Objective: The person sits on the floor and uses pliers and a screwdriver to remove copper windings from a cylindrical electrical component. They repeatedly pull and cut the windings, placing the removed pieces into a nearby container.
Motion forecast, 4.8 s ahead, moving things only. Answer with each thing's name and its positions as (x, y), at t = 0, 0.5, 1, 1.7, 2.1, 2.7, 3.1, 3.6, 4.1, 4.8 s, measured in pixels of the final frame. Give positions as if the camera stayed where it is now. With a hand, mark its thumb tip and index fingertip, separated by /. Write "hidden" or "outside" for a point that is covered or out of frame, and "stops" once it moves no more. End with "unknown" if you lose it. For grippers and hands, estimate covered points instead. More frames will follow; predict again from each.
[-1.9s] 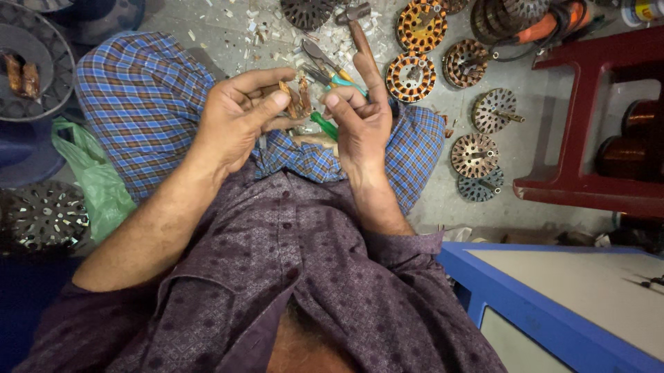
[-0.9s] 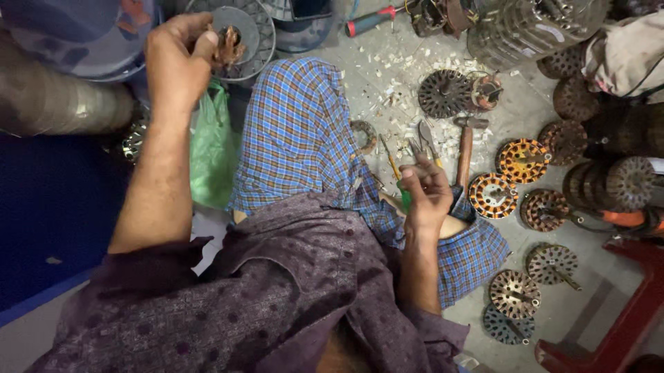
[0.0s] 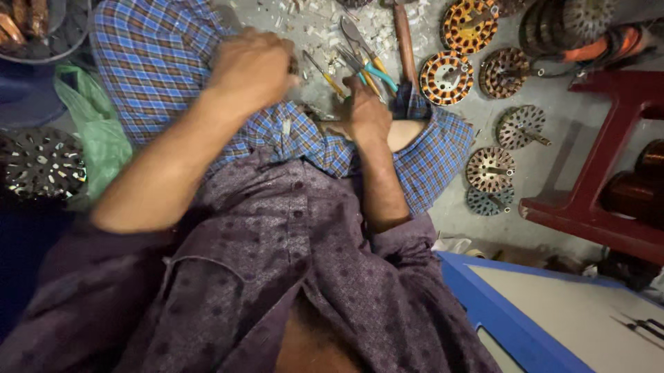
cylindrical metal stator with copper windings: (290, 68) (303, 46) outside (320, 5) (321, 10) (318, 16) (314, 15) (330, 33) (330, 41) (332, 39)
left hand: (292, 78)/(281, 49) (313, 70)/(299, 19) outside outside outside outside outside outside/(356, 1) outside/(359, 16) outside/(359, 9)
right hand: (339, 106)/(347, 80) (350, 82)/(361, 66) (338, 78)/(351, 59) (329, 87)/(341, 74) (334, 85)/(344, 67) (335, 81)/(341, 61) (332, 85)/(340, 65) (335, 84)/(358, 51) (329, 84)/(342, 66) (334, 77)/(345, 62)

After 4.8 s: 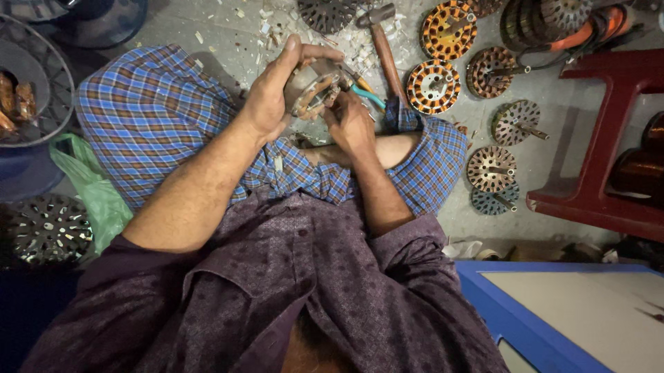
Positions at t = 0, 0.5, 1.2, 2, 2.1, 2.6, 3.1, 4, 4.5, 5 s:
cylindrical metal stator with copper windings: (313, 89) (333, 103) (329, 98) (343, 104) (343, 103) (345, 107) (346, 114) (316, 80) (296, 66) (288, 64)
hammer with wooden handle: (384, 50) (384, 50) (384, 50) (384, 50) (384, 50) (384, 50) (384, 50) (382, 47) (411, 34) (509, 75)
left hand: (290, 43)/(335, 57) (348, 153)/(346, 45) (346, 142)/(324, 35) (341, 111)/(339, 77) (340, 114)/(336, 79) (342, 134)/(331, 91) (346, 137)/(335, 94) (312, 96)/(305, 72) (274, 32)/(288, 21) (264, 31)/(286, 38)
right hand: (325, 112)/(334, 97) (365, 106)/(334, 85) (363, 95)/(342, 74) (378, 84)/(354, 61) (377, 85)/(354, 59) (380, 77)/(354, 54) (375, 85)/(361, 53) (387, 67)/(392, 49) (410, 62)/(421, 47) (374, 128)/(378, 86)

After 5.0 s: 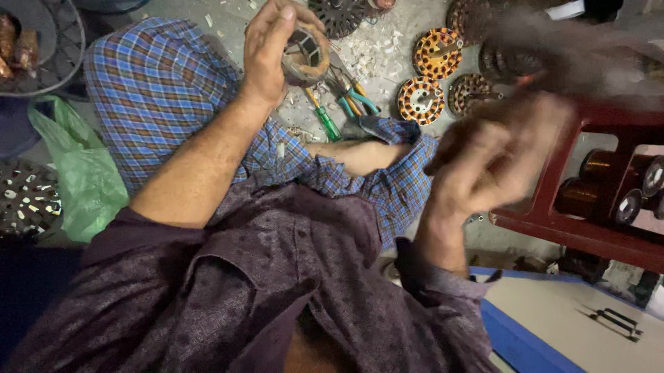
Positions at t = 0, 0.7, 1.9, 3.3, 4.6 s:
cylindrical metal stator with copper windings: (305, 54) (301, 45) (307, 50) (299, 25) (302, 33)
hammer with wooden handle: (539, 78) (527, 66) (340, 31) (389, 10) (348, 46)
left hand: (288, 18)/(306, 29) (284, 12)/(303, 25) (298, 22)/(293, 38) outside outside/(286, 8)
right hand: (388, 123)/(396, 84) (426, 124)/(440, 97) (324, 54)/(340, 25) (364, 54)/(377, 21) (355, 72)/(370, 40)

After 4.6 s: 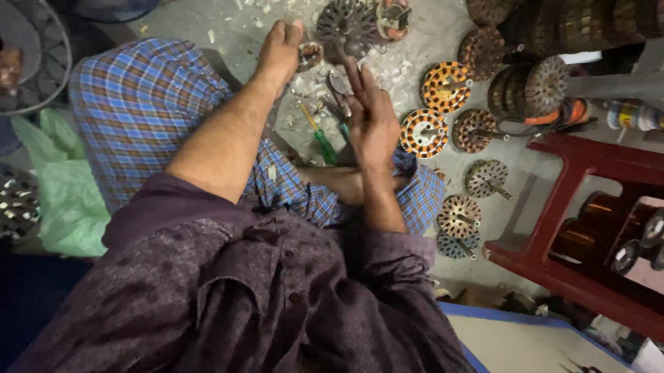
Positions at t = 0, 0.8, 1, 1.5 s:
cylindrical metal stator with copper windings: (306, 56) (325, 37) (296, 38) (254, 24)
hammer with wooden handle: (351, 75) (385, 101) stops
left hand: (298, 24)/(293, 31) outside/(335, 2) outside outside
right hand: (356, 99)/(373, 70) (352, 116)/(365, 114) (345, 123)/(363, 115) (346, 129)/(359, 111)

